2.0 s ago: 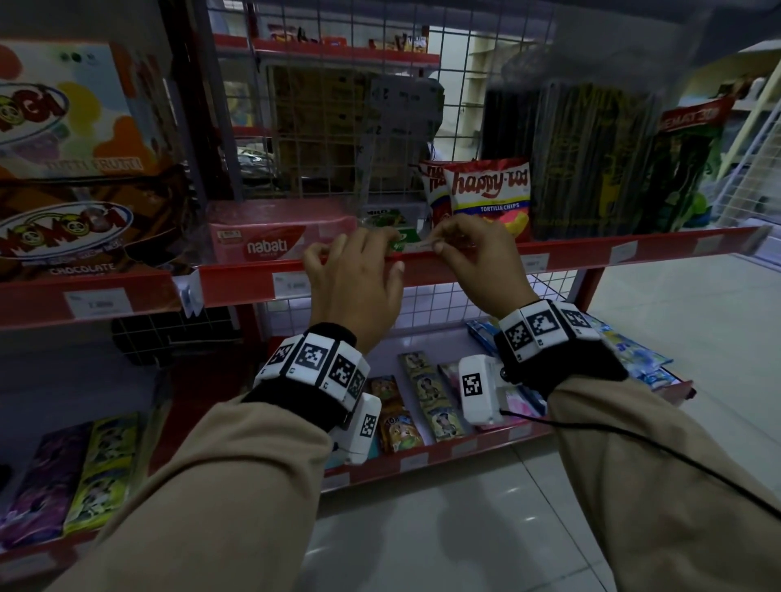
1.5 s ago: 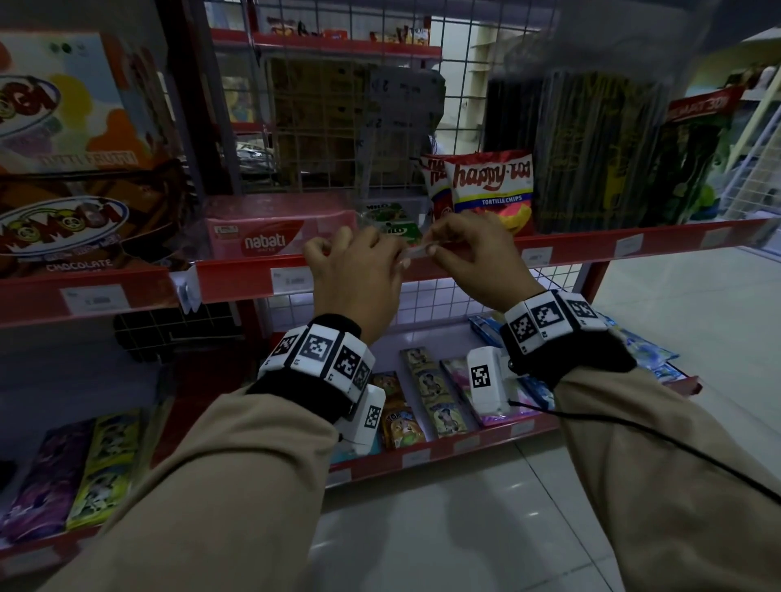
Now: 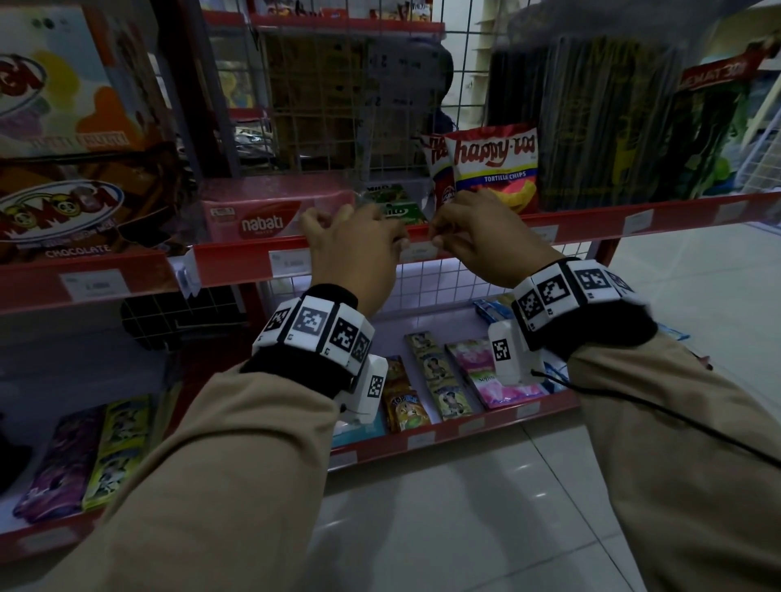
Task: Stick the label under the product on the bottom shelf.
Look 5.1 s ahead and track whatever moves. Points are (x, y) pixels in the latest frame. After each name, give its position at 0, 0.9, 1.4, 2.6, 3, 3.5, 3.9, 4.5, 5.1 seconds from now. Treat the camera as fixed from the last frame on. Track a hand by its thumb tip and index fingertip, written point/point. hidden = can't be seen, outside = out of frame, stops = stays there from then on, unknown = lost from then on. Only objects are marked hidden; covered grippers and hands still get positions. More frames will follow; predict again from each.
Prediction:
left hand: (397, 232)/(400, 235) (393, 343)/(399, 298) (400, 463)/(402, 437) (406, 466)/(404, 436) (406, 470)/(404, 439) (399, 448)/(398, 432) (404, 437)/(398, 425) (405, 446)/(399, 429) (408, 442)/(400, 436)
right hand: (435, 239)/(432, 233) (447, 328)/(446, 322) (448, 455)/(438, 434) (430, 455)/(425, 433) (433, 455)/(426, 437) (431, 437)/(426, 431) (418, 439)/(420, 422) (436, 425)/(430, 419) (437, 440)/(433, 433)

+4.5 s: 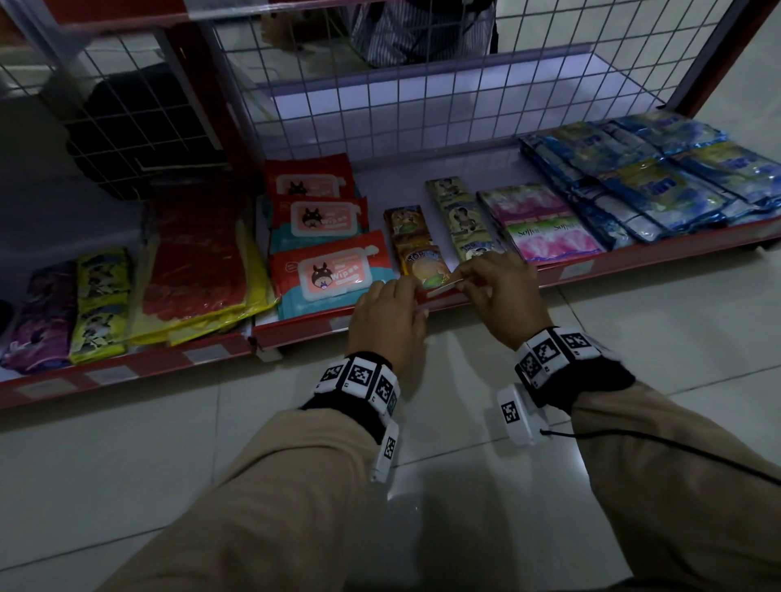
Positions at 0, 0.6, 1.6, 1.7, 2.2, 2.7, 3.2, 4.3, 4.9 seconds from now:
small white price label: (442, 287) (440, 303) hidden hidden hidden hidden hidden hidden hidden
left hand: (422, 308)/(416, 288) (427, 304)/(417, 297) (444, 315)/(444, 284) (465, 318)/(474, 280) (476, 320)/(485, 285) (482, 321)/(488, 285) (483, 321)/(486, 287) (489, 291)/(475, 294) (494, 295)/(477, 293)
right hand: (462, 285)/(455, 279) (461, 303)/(457, 295) (516, 298)/(513, 283) (526, 298)/(515, 284) (529, 302)/(514, 283) (522, 307)/(514, 289) (512, 296)/(510, 288) (521, 275)/(520, 264) (531, 270)/(527, 266)

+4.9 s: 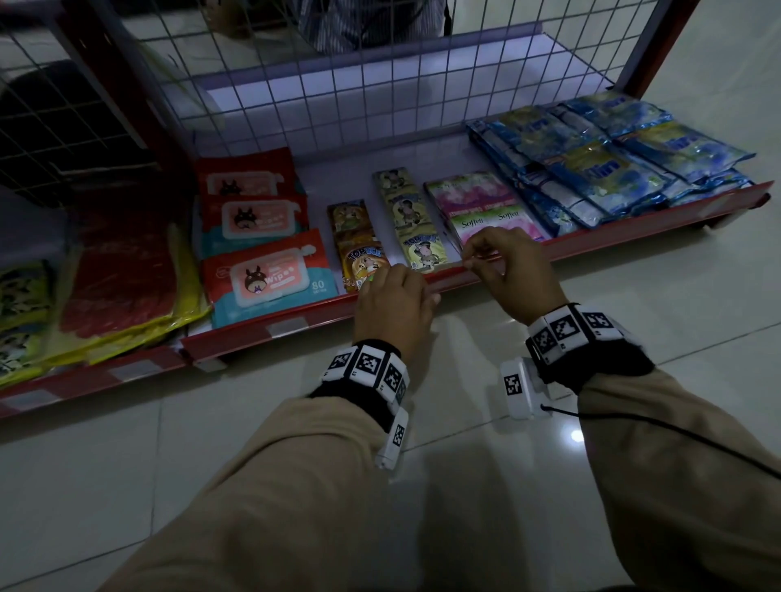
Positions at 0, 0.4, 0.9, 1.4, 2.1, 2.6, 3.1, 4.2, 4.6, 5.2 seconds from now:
left hand: (433, 291)/(418, 289) (432, 291)/(424, 275) (432, 292)/(421, 279) (432, 297)/(424, 280) (418, 297)/(421, 279) (418, 306)/(416, 288) (437, 160)/(437, 143) outside outside outside
right hand: (470, 263)/(464, 259) (464, 274)/(458, 267) (466, 280)/(460, 275) (466, 279)/(460, 275) (474, 282)/(468, 272) (492, 281)/(482, 263) (520, 124)/(516, 105) outside outside outside

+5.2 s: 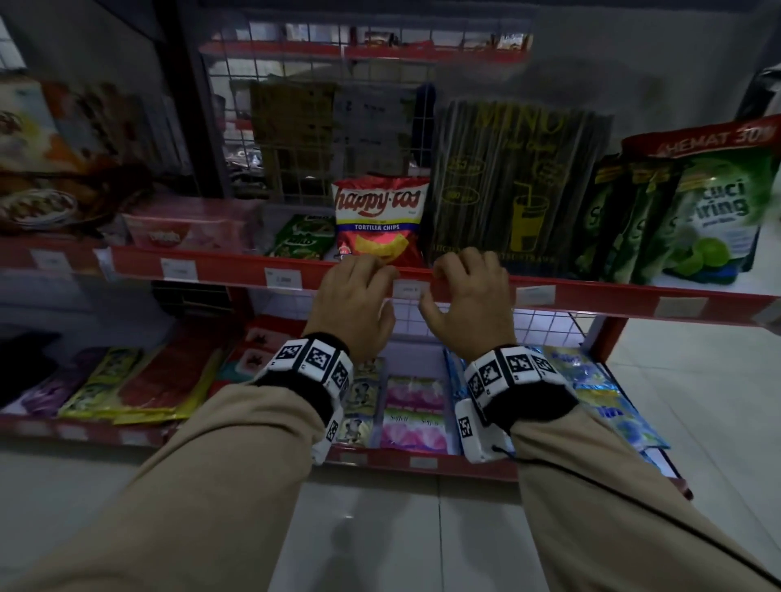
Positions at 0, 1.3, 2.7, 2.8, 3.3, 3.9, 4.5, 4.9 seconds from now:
white price label (4.000): (410, 290) (406, 263) (387, 284) stops
left hand: (385, 305)/(388, 277) (376, 265)/(377, 263) (360, 278)/(362, 272) (361, 276)/(360, 273) (360, 276)/(358, 275) (363, 306)/(356, 274) (385, 445)/(398, 417) (387, 491)/(399, 452)
right hand: (425, 292)/(440, 277) (392, 266)/(397, 253) (394, 284)/(397, 276) (394, 286)/(397, 277) (396, 285)/(398, 276) (411, 295)/(409, 274) (438, 454)/(433, 442) (439, 490)/(435, 464)

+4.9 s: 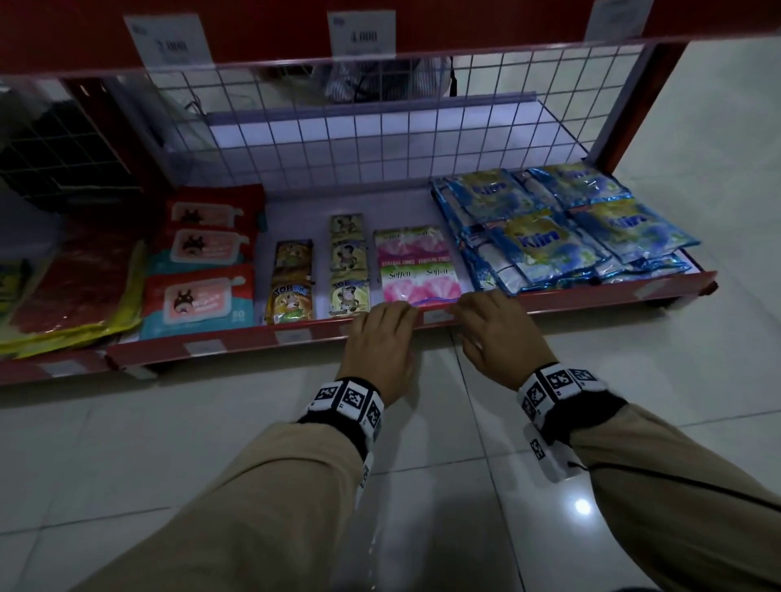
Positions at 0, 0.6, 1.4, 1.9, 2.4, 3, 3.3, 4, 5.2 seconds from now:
small white price label: (437, 316) (437, 316) (437, 316) (437, 316) (443, 299) (432, 314) (434, 303) (435, 320) (431, 320)
left hand: (408, 352)/(413, 309) (407, 358)/(411, 311) (417, 353)/(422, 317) (419, 354)/(419, 321) (418, 319)/(416, 309) (416, 316)/(411, 316) (413, 326)/(411, 317) (418, 323)/(411, 318) (394, 337)/(410, 320)
right hand: (466, 338)/(457, 313) (456, 348)/(452, 315) (452, 339)/(449, 317) (443, 333)/(448, 318) (451, 301)/(455, 290) (442, 309)/(439, 302) (458, 298)/(449, 295) (451, 324)/(449, 314) (466, 326)/(455, 312)

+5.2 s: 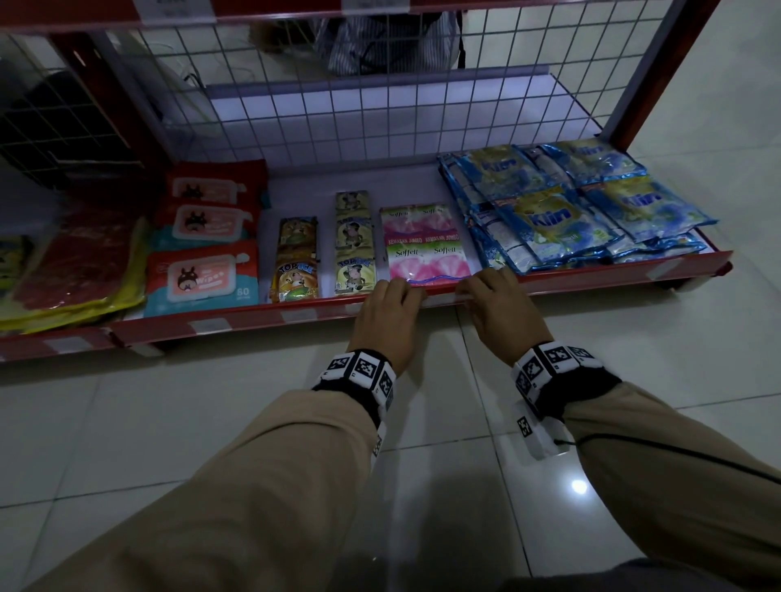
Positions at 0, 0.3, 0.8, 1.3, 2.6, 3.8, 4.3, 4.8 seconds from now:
left hand: (401, 316)/(418, 299) (404, 325)/(417, 294) (410, 320)/(417, 297) (493, 142)/(501, 117) outside outside outside outside
right hand: (474, 306)/(464, 291) (474, 312)/(469, 293) (486, 311)/(478, 291) (534, 137)/(528, 114) outside outside outside outside

